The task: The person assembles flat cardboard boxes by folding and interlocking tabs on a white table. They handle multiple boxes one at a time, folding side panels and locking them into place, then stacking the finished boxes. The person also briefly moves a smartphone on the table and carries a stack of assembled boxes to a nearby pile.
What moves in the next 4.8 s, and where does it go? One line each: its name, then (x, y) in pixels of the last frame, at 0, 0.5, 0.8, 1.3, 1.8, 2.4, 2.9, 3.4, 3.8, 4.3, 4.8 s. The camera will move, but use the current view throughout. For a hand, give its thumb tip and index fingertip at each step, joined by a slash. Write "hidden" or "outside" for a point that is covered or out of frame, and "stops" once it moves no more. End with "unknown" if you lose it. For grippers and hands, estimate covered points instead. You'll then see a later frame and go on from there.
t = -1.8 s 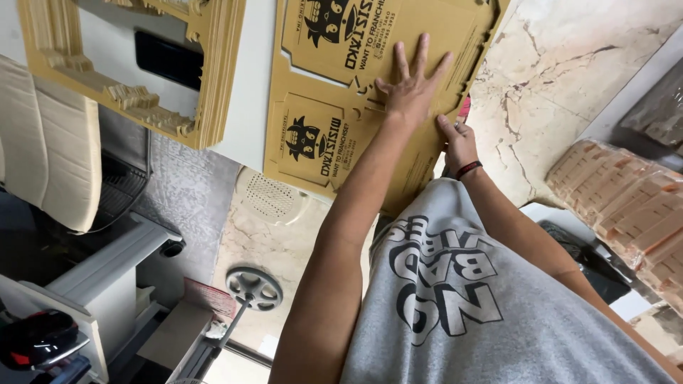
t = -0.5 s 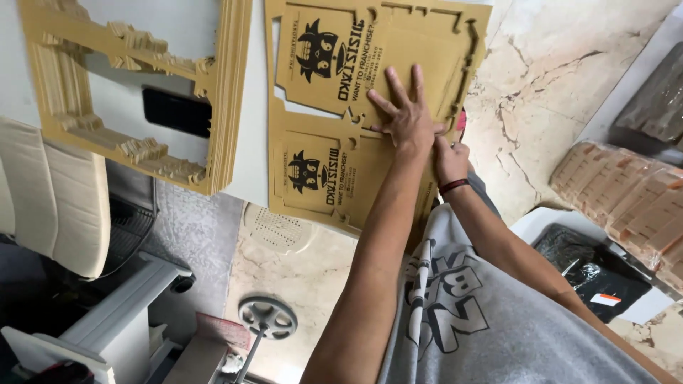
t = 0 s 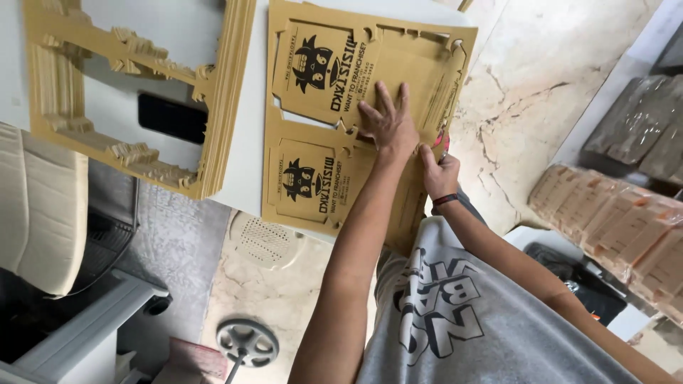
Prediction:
printed cardboard box blank: (368, 80) (364, 81) (365, 72) (377, 65) outside outside stops
die-cut cardboard sheet frame: (354, 137) (350, 140) (348, 134) (354, 141) (345, 140) (334, 142) stops
stack of cardboard offcut frames: (130, 51) (130, 51) (130, 51) (130, 51) (130, 51) (130, 51) (130, 51) (130, 51) (130, 51) (139, 38) (136, 40)
left hand: (409, 128)/(402, 87) (451, 108)/(442, 97) (453, 107)/(450, 104) (457, 138)/(450, 154) (460, 114)/(455, 104) (354, 137)/(335, 131) (163, 114)/(128, 100) (148, 112)/(116, 102) (166, 157)/(143, 188) (184, 173)/(187, 171) (184, 176)/(187, 172)
right hand: (425, 147)/(423, 165) (440, 162)/(432, 146) (470, 89)/(473, 95) (440, 49)/(448, 72) outside outside unknown

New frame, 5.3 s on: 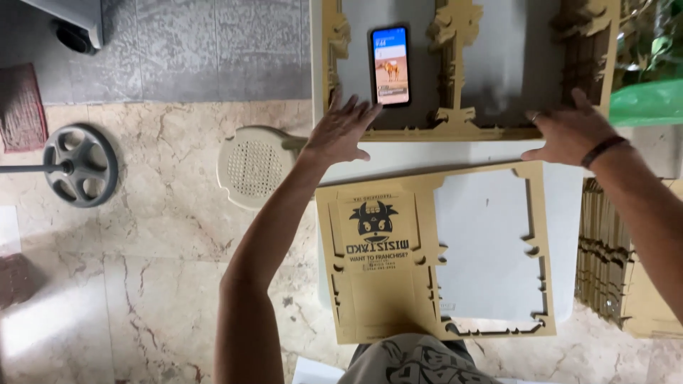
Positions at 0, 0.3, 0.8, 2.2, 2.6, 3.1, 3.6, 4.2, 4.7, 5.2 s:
printed cardboard box blank: (380, 265) (380, 265) (380, 265) (377, 248) (371, 259) (372, 259) (364, 252) (375, 256) (380, 248) (375, 247)
die-cut cardboard sheet frame: (432, 256) (432, 256) (432, 256) (436, 263) (427, 265) (426, 253) (420, 249) (429, 255) (435, 247) (431, 249)
stack of cardboard offcut frames: (459, 23) (462, 23) (437, 160) stops
left hand: (366, 160)/(380, 105) (361, 144)/(356, 136) (327, 274)/(292, 256) (427, 303)/(398, 262) (402, 306)/(393, 265) (409, 315)/(407, 269) (398, 308)/(402, 267) (407, 314)/(408, 270) (413, 319)/(419, 280) (413, 311)/(419, 285)
right hand: (527, 153)/(531, 113) (536, 137)/(544, 124) (500, 291)/(514, 272) (417, 327)/(418, 318) (414, 327)/(418, 322) (423, 316)/(429, 318) (418, 307)/(425, 313) (449, 342)/(463, 343) (426, 326)/(444, 320) (407, 329)/(434, 315)

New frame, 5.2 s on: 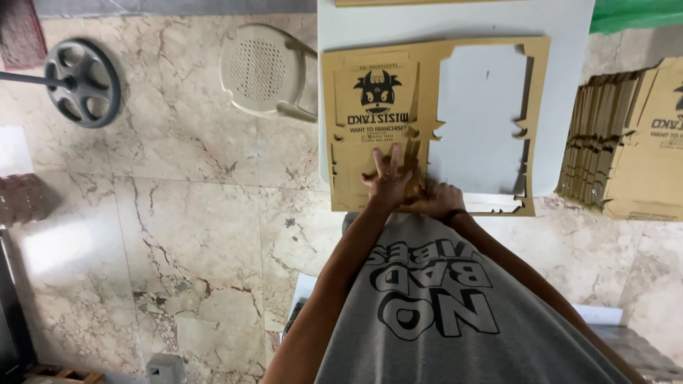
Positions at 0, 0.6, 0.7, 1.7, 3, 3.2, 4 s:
printed cardboard box blank: (376, 132) (374, 136) (377, 134) (378, 142) (381, 144) (384, 143) (391, 152)
die-cut cardboard sheet frame: (429, 129) (418, 132) (423, 130) (430, 146) (416, 136) (418, 133) (432, 130)
left hand: (408, 192)/(415, 168) (404, 185)/(405, 171) (403, 185)/(405, 169) (364, 181)/(397, 195) (356, 195)/(396, 193) (360, 191)/(400, 193) (366, 190)/(407, 197)
right hand: (401, 198)/(427, 193) (406, 202)/(424, 208) (406, 200)/(425, 205) (385, 205)/(377, 212) (347, 203)/(336, 211) (351, 205)/(343, 221) (368, 209)/(355, 208)

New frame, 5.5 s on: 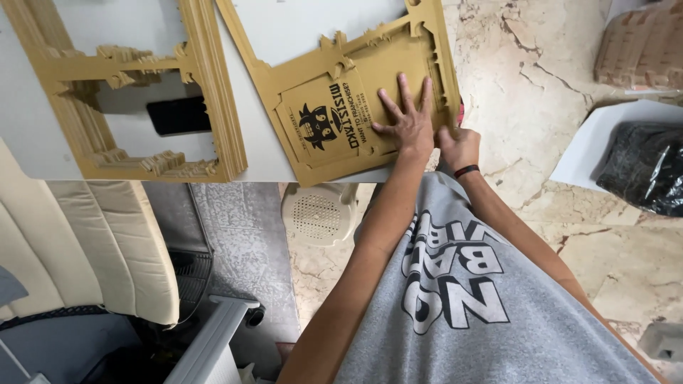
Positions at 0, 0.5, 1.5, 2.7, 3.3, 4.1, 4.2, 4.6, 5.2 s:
die-cut cardboard sheet frame: (339, 53) (344, 57) (355, 41) (341, 46) (344, 45) (352, 42) (350, 40) stops
left hand: (416, 126)/(428, 79) (437, 132)/(428, 79) (457, 127)/(447, 126) (375, 157)/(340, 156) (377, 158)/(352, 155) (379, 163)/(356, 152) stops
right hand: (441, 128)/(442, 143) (445, 133)/(442, 157) (577, 27)/(576, 17) outside outside outside outside outside outside

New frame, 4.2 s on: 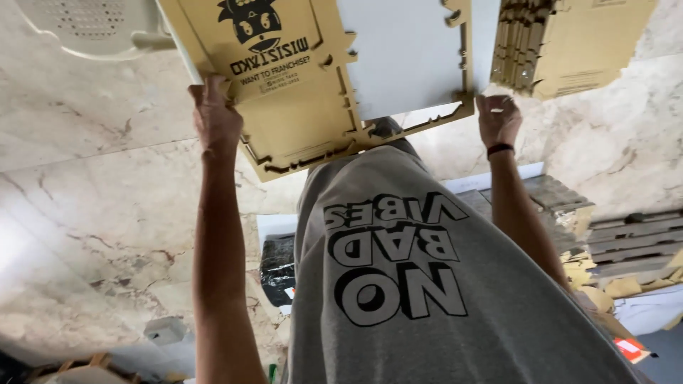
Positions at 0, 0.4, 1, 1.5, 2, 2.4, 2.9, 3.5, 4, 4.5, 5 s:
left hand: (224, 111)/(227, 79) (223, 113)/(226, 80) (223, 114)/(227, 80) (222, 114)/(224, 79) (222, 113)/(225, 81) (219, 112)/(225, 79) (221, 110)/(225, 83) (223, 117)/(226, 85) (222, 114)/(231, 79) (227, 107)/(229, 79) (203, 103)/(211, 72)
right hand: (478, 97)/(484, 103) (470, 111)/(476, 110) (494, 120)/(499, 116) (493, 116)/(497, 115) (478, 103)/(486, 97) (468, 27)/outside (470, 65)/(500, 46) (457, 79)/(483, 29) (464, 29)/(455, 2) (468, 26)/outside (487, 15)/outside

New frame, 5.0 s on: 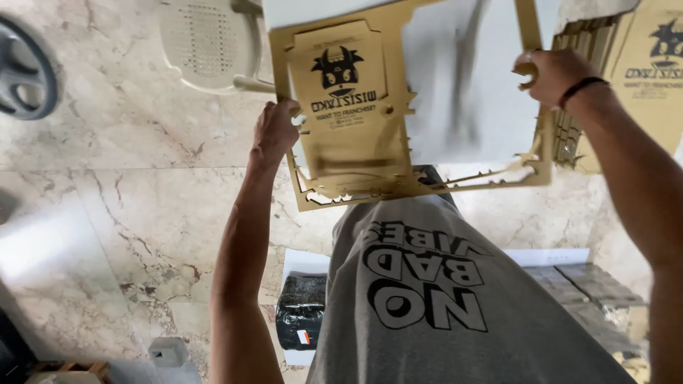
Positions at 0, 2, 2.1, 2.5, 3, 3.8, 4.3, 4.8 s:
printed cardboard box blank: (347, 105) (347, 105) (347, 105) (347, 105) (347, 105) (375, 144) (671, 112) (630, 95)
die-cut cardboard sheet frame: (406, 101) outside outside outside outside stops
left hand: (287, 128)/(299, 107) outside outside outside outside (372, 186)/(365, 170) (665, 156)/(618, 129) (649, 88)/(590, 66)

